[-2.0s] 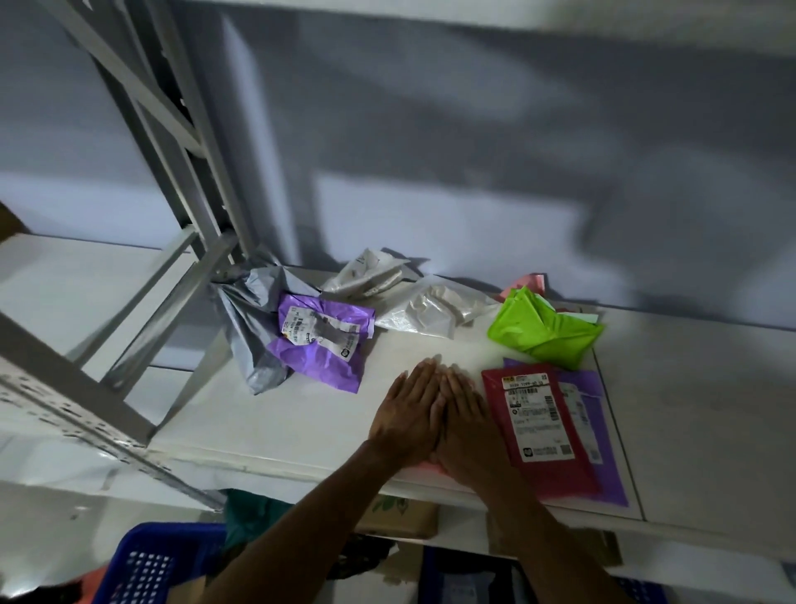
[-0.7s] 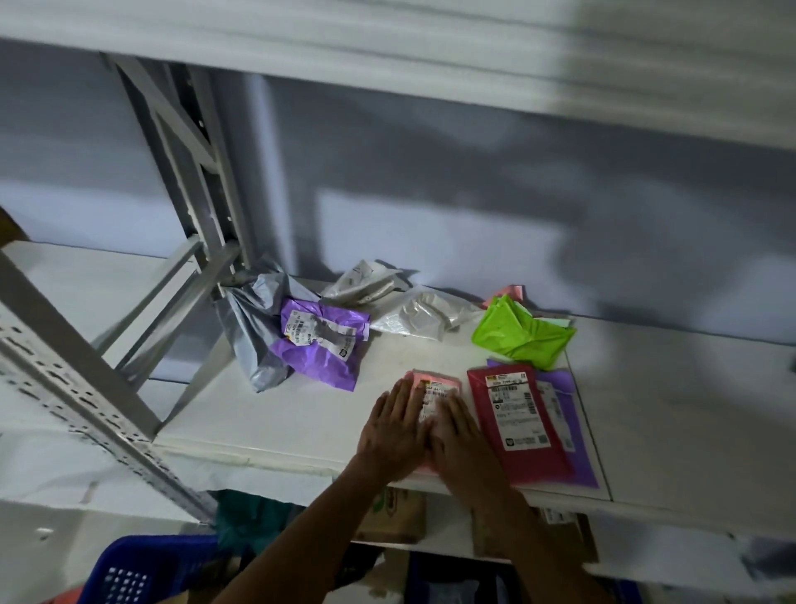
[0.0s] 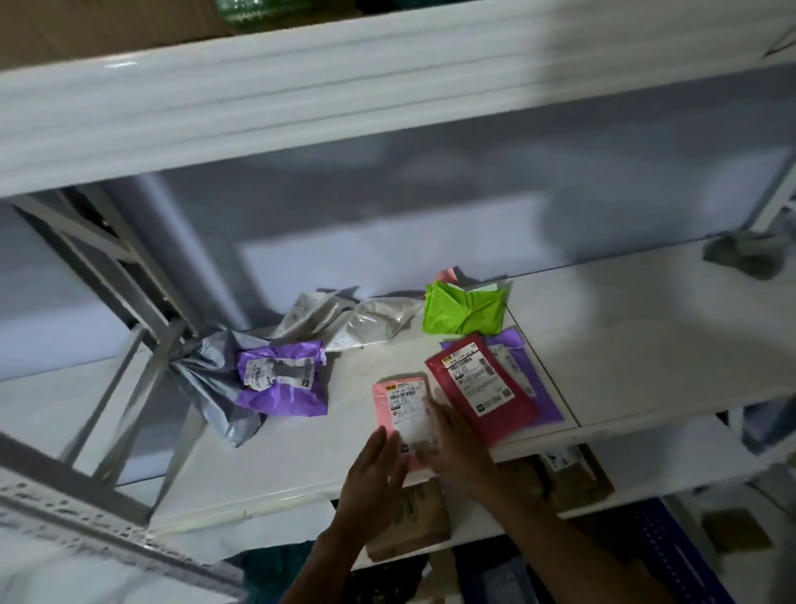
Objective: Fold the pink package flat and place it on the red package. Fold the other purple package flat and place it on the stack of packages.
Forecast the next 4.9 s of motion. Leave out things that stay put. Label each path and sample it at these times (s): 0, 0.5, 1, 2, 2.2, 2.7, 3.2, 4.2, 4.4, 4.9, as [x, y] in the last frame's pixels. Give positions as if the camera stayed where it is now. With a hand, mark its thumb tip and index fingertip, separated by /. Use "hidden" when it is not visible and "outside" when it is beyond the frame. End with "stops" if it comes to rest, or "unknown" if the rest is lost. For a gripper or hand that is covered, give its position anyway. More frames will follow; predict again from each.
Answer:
pink mailer package with label: [407, 417] [440, 389] [474, 374] [489, 367] [498, 373] stops
purple mailer package with label: [282, 379] [282, 379] [282, 379] [282, 379] [282, 379] [283, 379] [299, 376] [399, 408] [405, 401] [394, 393]
left hand: [403, 453]/[399, 426] [465, 459]/[441, 408] [493, 435]/[485, 397] [457, 432]/[454, 406] [396, 424]/[392, 405] [273, 403]/[273, 409] [275, 400]/[282, 403] [354, 379]/[365, 389] [338, 371]/[348, 381] [321, 370]/[344, 388]
right hand: [412, 446]/[427, 393] [462, 403]/[451, 361] [489, 414]/[480, 380] [477, 394]/[479, 374] [422, 406]/[419, 389] [328, 401]/[330, 387] [314, 409]/[317, 414] [411, 364]/[421, 389] [431, 356]/[432, 373] [425, 336]/[417, 354]

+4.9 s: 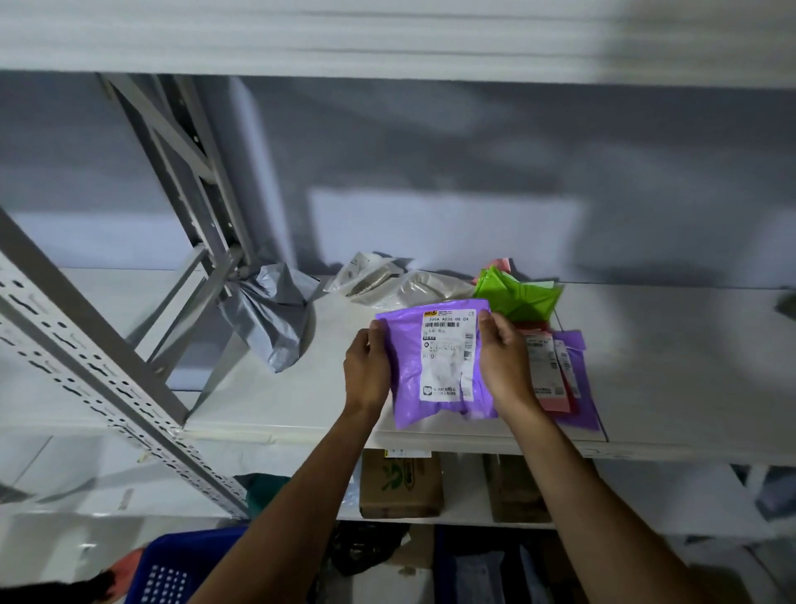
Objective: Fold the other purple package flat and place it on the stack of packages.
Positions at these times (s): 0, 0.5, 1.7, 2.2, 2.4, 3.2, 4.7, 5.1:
purple mailer package with label: [437, 362] [424, 346] [438, 383] [438, 383] [438, 385] [435, 390] [442, 384] [441, 382]
left hand: [374, 323]/[390, 346] [369, 347]/[384, 366] [443, 392]/[438, 368] [441, 395]/[438, 370] [440, 395]/[437, 370] [425, 393]/[402, 359] [441, 392]/[436, 379] [441, 384]/[443, 368]
right hand: [482, 314]/[469, 330] [448, 362]/[441, 376] [451, 381]/[448, 364] [445, 390]/[443, 368] [445, 389]/[442, 366] [446, 389]/[459, 364] [445, 394]/[449, 374] [447, 389]/[450, 361]

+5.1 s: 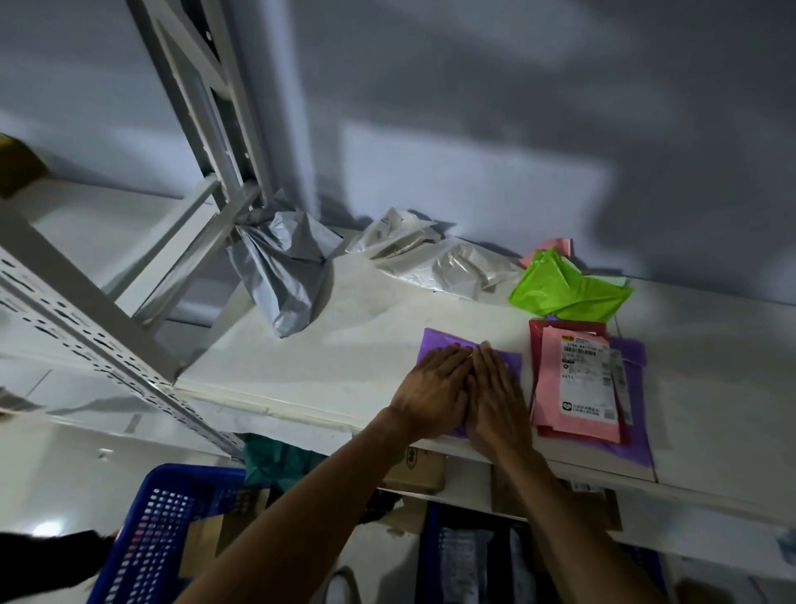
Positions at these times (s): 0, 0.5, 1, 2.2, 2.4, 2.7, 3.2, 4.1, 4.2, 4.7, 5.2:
purple mailer package with label: [466, 376] [467, 378] [467, 380] [463, 380] [463, 384] [463, 392] [467, 388] [463, 388] [462, 391] [470, 404] [492, 387]
left hand: [467, 382]/[471, 361] [466, 383]/[454, 342] [468, 385]/[448, 337] [456, 421]/[452, 371] [460, 418]/[451, 365] [438, 436]/[427, 392] [453, 392]/[446, 372] [447, 393]/[441, 375] [451, 393]/[435, 363] [465, 464]/[455, 383] [480, 421]/[487, 375]
right hand: [472, 387]/[480, 353] [473, 384]/[491, 358] [470, 384]/[498, 356] [459, 402]/[459, 379] [465, 411]/[467, 385] [458, 426]/[472, 388] [459, 396]/[467, 381] [465, 393]/[471, 376] [470, 399]/[481, 378] [483, 417]/[499, 414] [520, 403]/[540, 375]

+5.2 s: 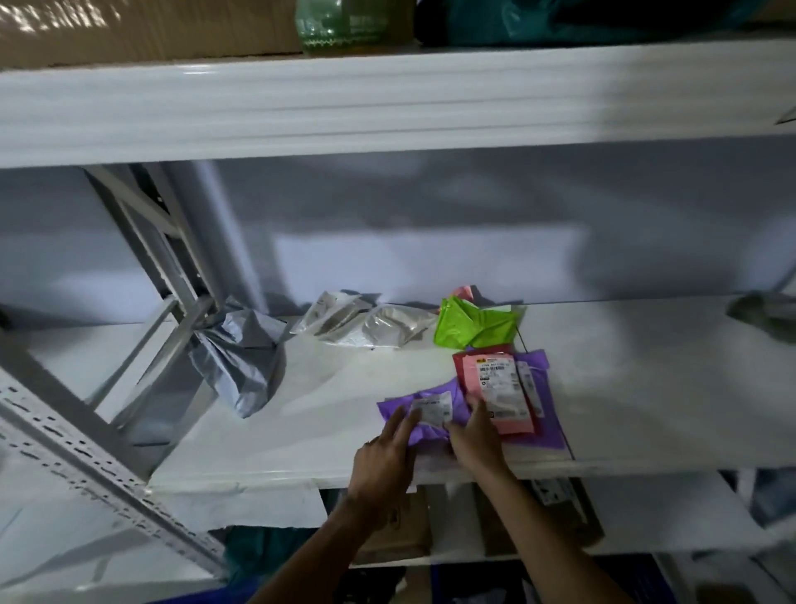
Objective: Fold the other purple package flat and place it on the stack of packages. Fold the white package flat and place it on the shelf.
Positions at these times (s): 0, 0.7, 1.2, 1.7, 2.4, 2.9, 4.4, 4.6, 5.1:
purple mailer package with label: [425, 413] [508, 383] stops
white mailer package with label: [379, 326] [379, 326] [379, 326] [379, 326] [379, 326] [379, 329] [393, 383] [380, 366] [373, 380]
left hand: [418, 442]/[416, 403] [494, 432]/[497, 393] [495, 449]/[498, 400] [467, 441]/[461, 410] [330, 344]/[322, 340] [327, 344]/[334, 350] [346, 376]/[326, 380] [369, 351]/[384, 362] [360, 378]/[365, 372]
right hand: [447, 420]/[461, 393] [530, 405]/[534, 383] [529, 476]/[522, 417] [519, 422]/[522, 391] [402, 346]/[406, 357] [401, 337]/[406, 351] [435, 392]/[431, 395] [393, 407]/[387, 397] [419, 395]/[444, 373]

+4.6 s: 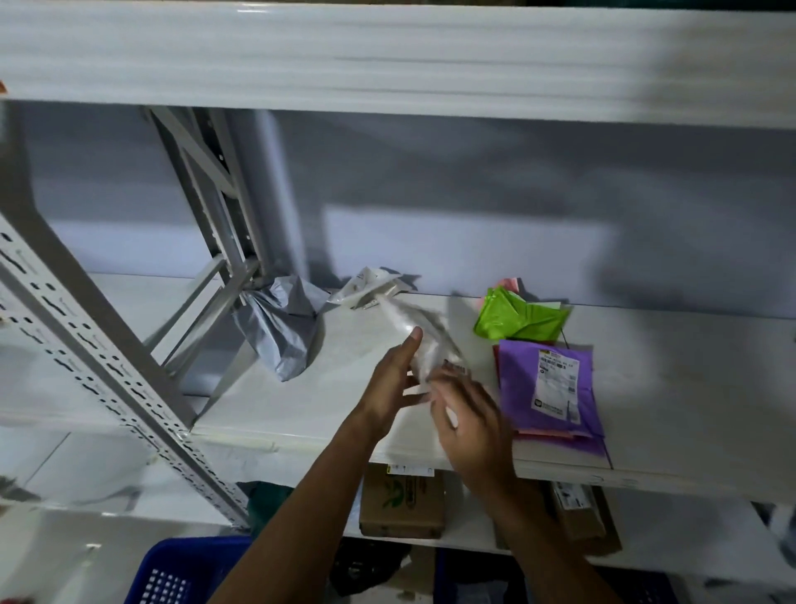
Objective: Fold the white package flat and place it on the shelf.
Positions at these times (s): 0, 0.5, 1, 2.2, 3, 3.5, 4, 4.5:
white mailer package with label: [429, 349] [418, 362] [417, 386] [426, 393] stops
left hand: [420, 332]/[431, 344] [406, 357]/[409, 352] [408, 377]/[406, 386] [437, 408]/[426, 380] [430, 406]/[428, 384] [425, 399]/[413, 368] [424, 383]/[408, 372] [421, 385]/[411, 355]
right hand: [441, 391]/[434, 380] [466, 382]/[491, 364] [468, 396]/[478, 400] [444, 401]/[440, 377] [439, 400]/[440, 380] [434, 394]/[440, 369] [444, 395]/[448, 378] [435, 384]/[441, 361]

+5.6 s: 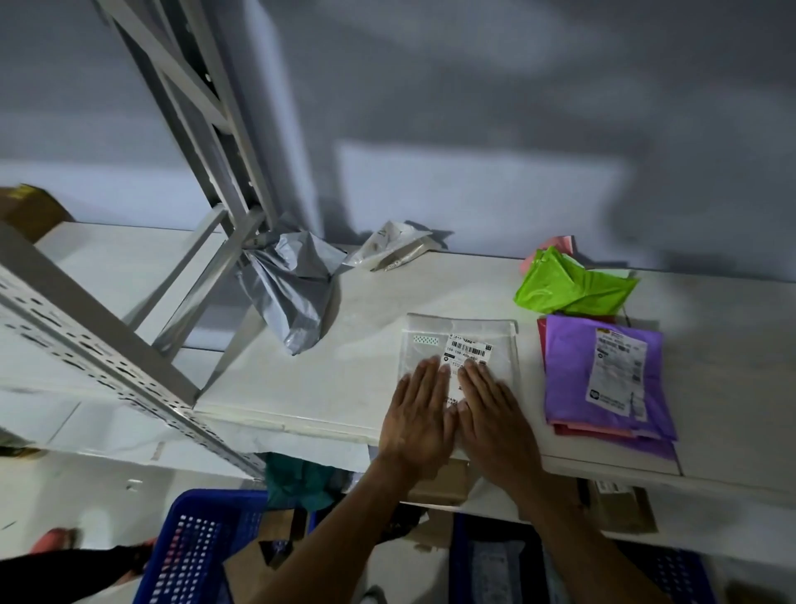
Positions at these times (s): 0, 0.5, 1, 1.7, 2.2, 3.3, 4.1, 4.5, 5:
white mailer package with label: [458, 382] [457, 385] [465, 380] [462, 378] [462, 380] [462, 390] [463, 393] [464, 395] [469, 396]
left hand: [452, 405]/[442, 365] [442, 404]/[418, 360] [450, 394]/[434, 362] [446, 397]/[441, 360] [444, 398]/[436, 360] [460, 466]/[441, 401] [454, 420]/[430, 372] [472, 475]/[435, 394] [464, 467]/[446, 410]
right hand: [465, 404]/[467, 371] [482, 410]/[488, 376] [460, 395]/[457, 366] [455, 396]/[457, 365] [470, 404]/[479, 371] [488, 430]/[492, 413] [476, 423]/[486, 388] [482, 431]/[492, 397] [522, 415]/[532, 384]

